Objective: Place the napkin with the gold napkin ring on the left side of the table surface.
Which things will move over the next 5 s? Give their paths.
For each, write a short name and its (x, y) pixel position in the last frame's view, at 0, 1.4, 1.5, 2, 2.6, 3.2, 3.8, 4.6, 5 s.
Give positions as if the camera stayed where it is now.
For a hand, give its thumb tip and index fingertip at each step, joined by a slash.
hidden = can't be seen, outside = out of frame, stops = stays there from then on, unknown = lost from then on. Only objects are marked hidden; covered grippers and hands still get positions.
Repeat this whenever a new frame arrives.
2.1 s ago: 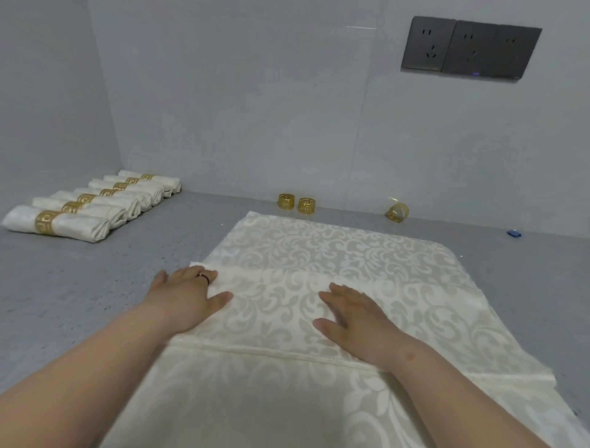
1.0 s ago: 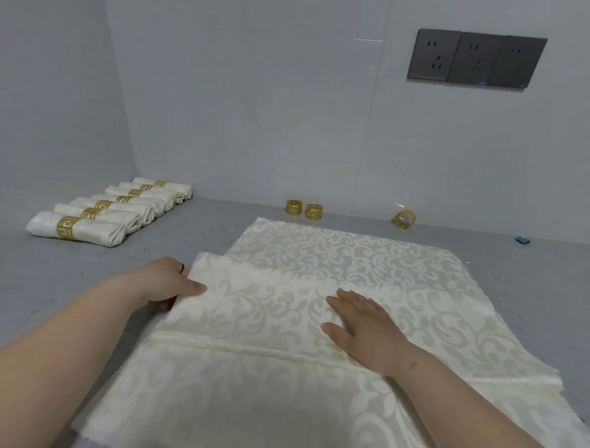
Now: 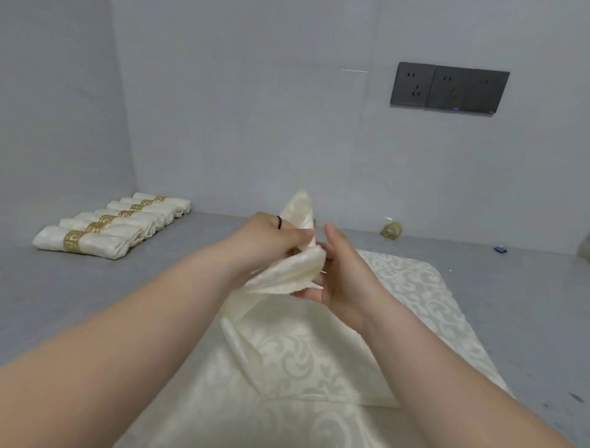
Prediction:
cream patterned napkin: (295, 319) (364, 356) (346, 354) (343, 355) (338, 352) (347, 354) (328, 335) (304, 338) (296, 336)
left hand: (313, 225)/(311, 246) (327, 377)/(326, 317) (324, 375)/(323, 315) (349, 378)/(324, 321) (319, 316)/(313, 289) (330, 372)/(308, 401) (287, 361)/(295, 335) (254, 355)/(224, 396) (238, 362)/(274, 333)
right hand: (319, 223)/(287, 240) (398, 307)/(403, 266) (350, 299)/(349, 264) (367, 319)/(369, 299) (367, 318)/(369, 296) (379, 413)/(330, 350) (331, 397)/(333, 403) (360, 353)/(387, 377) (342, 343)/(351, 333)

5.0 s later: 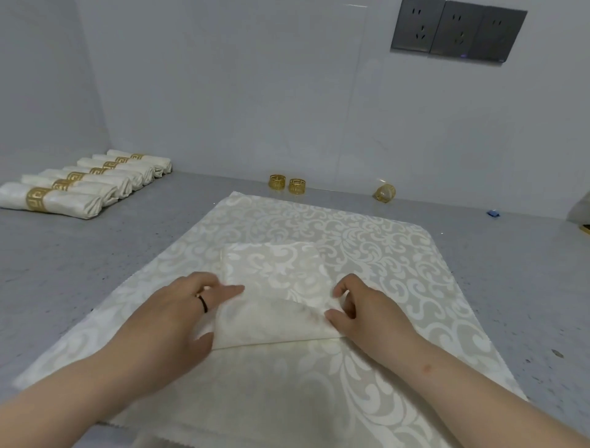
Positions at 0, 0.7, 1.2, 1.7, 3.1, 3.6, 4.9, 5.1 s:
cream patterned napkin: (275, 297) (277, 295) (281, 294) (275, 281) (276, 258) (274, 253) (275, 290) (275, 291)
left hand: (213, 324)/(250, 295) (259, 315)/(252, 334) (233, 339)/(258, 325) (229, 268)/(231, 271) (240, 250)/(242, 255) (235, 258)/(238, 256) (270, 287)/(287, 275) (268, 291)/(291, 270)
right hand: (323, 304)/(332, 294) (329, 300)/(329, 285) (329, 335)/(315, 310) (317, 268)/(322, 273) (315, 248)/(314, 248) (315, 265)/(308, 263) (303, 309)/(300, 297) (304, 301)/(300, 307)

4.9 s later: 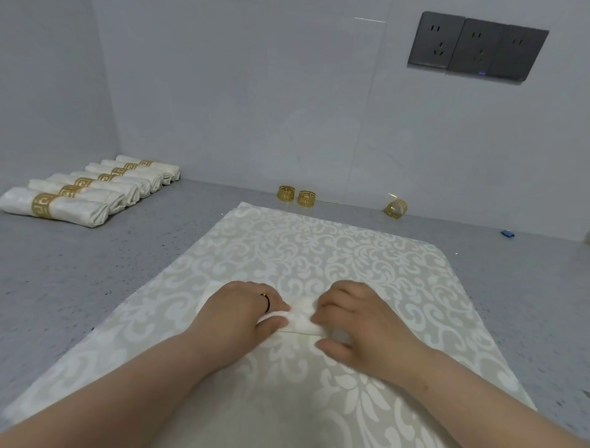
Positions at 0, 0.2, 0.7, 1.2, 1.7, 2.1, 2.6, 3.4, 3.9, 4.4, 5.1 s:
cream patterned napkin: (288, 314) (288, 315) (273, 309) (274, 303) (236, 263) (221, 252) (217, 252) (242, 262) (256, 271) (254, 273) (251, 277)
gold napkin ring: (306, 198) (306, 198) (306, 198) (306, 198) (306, 198) (306, 198) (306, 195) (302, 246) (296, 255) (295, 262) (296, 272)
left hand: (285, 314)/(300, 297) (282, 319)/(303, 292) (289, 317)/(285, 335) (312, 311)/(305, 289) (277, 244)/(267, 235) (260, 233)/(247, 235) (257, 231)/(243, 232) (285, 257)/(276, 249) (290, 264)/(277, 251) (289, 269)/(280, 245) (308, 297)/(314, 257)
right hand: (317, 336)/(313, 323) (317, 327)/(312, 332) (308, 304)/(304, 296) (307, 300)/(301, 292) (326, 252)/(319, 257) (316, 207)/(314, 200) (310, 199)/(309, 200) (297, 254)/(294, 258) (281, 269)/(297, 261) (284, 268)/(296, 260) (296, 264)/(288, 269)

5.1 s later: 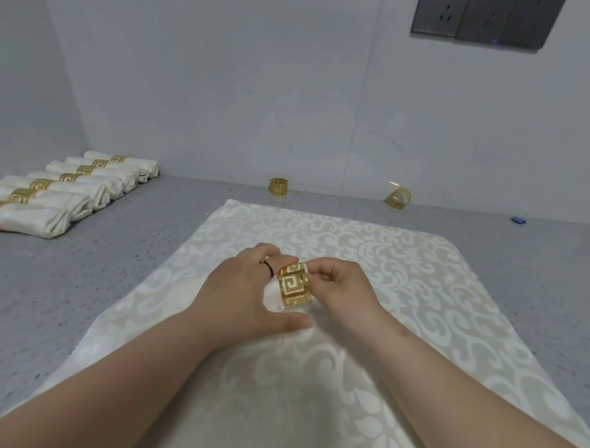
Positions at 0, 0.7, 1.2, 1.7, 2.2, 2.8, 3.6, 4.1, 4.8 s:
cream patterned napkin: (240, 294) (250, 282) (261, 281) (280, 302) (277, 295) (280, 296) (289, 297) (286, 297) (197, 279)
gold napkin ring: (294, 285) (254, 282) (264, 280) (283, 302) (298, 297) (289, 296) (289, 297) (287, 297) (200, 278)
left hand: (311, 320)/(315, 264) (265, 300)/(270, 267) (279, 287)/(276, 257) (293, 317)/(294, 271) (271, 303)/(240, 303) (280, 314)/(284, 256) (297, 314)/(298, 257) (280, 315)/(290, 267) (170, 288)/(180, 248)
right hand: (293, 273)/(284, 279) (305, 271)/(299, 277) (303, 281)/(300, 255) (293, 301)/(283, 276) (287, 308)/(288, 281) (311, 307)/(302, 277) (305, 305)/(297, 265) (286, 312)/(284, 250) (213, 285)/(218, 261)

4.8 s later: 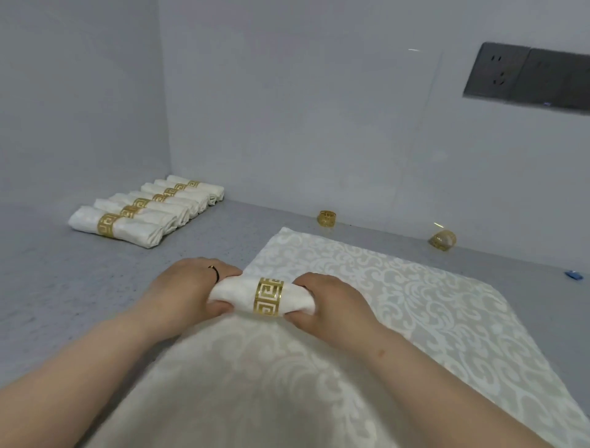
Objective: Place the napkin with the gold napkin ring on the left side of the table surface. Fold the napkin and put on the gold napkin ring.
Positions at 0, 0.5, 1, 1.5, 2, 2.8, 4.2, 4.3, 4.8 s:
cream patterned napkin: (265, 297) (99, 275) (75, 239) (84, 235) stops
gold napkin ring: (268, 297) (95, 274) (70, 238) (77, 233) stops
cream patterned napkin: (355, 319) (355, 319) (355, 319) (355, 319) (355, 319) (354, 326) (356, 337) (351, 334) (350, 345)
left hand: (245, 302)/(251, 268) (77, 277)/(77, 245) (73, 249)/(39, 229) (85, 242)/(58, 220) (106, 250)/(111, 243) (251, 395)/(240, 397) outside (283, 431)/(255, 443) outside
right hand: (279, 303)/(282, 283) (118, 275)/(134, 263) (79, 275)/(98, 252) (92, 247)/(105, 219) (157, 257)/(160, 236) outside/(268, 436) outside outside (458, 438)/outside

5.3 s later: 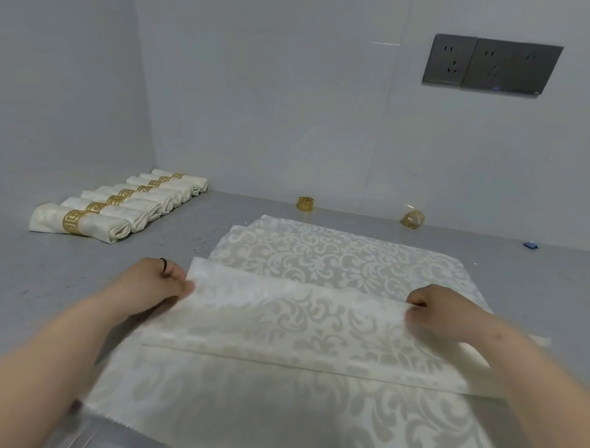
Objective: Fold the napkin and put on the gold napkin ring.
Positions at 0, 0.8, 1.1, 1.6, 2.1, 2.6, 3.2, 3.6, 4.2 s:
left hand: (196, 285)/(176, 294) (299, 315)/(295, 273) (289, 325)/(295, 279) (310, 325)/(284, 281) (286, 312)/(268, 280) (310, 290)/(301, 260) (308, 285)/(305, 259) (307, 286)/(304, 260) (298, 297)/(288, 264)
right hand: (415, 308)/(417, 324) (394, 279)/(388, 281) (389, 279)/(384, 263) (348, 327)/(331, 288) (356, 282)/(353, 276) (345, 274)/(346, 280) (347, 237)/(338, 229) (346, 230)/(341, 231) (354, 247)/(343, 246)

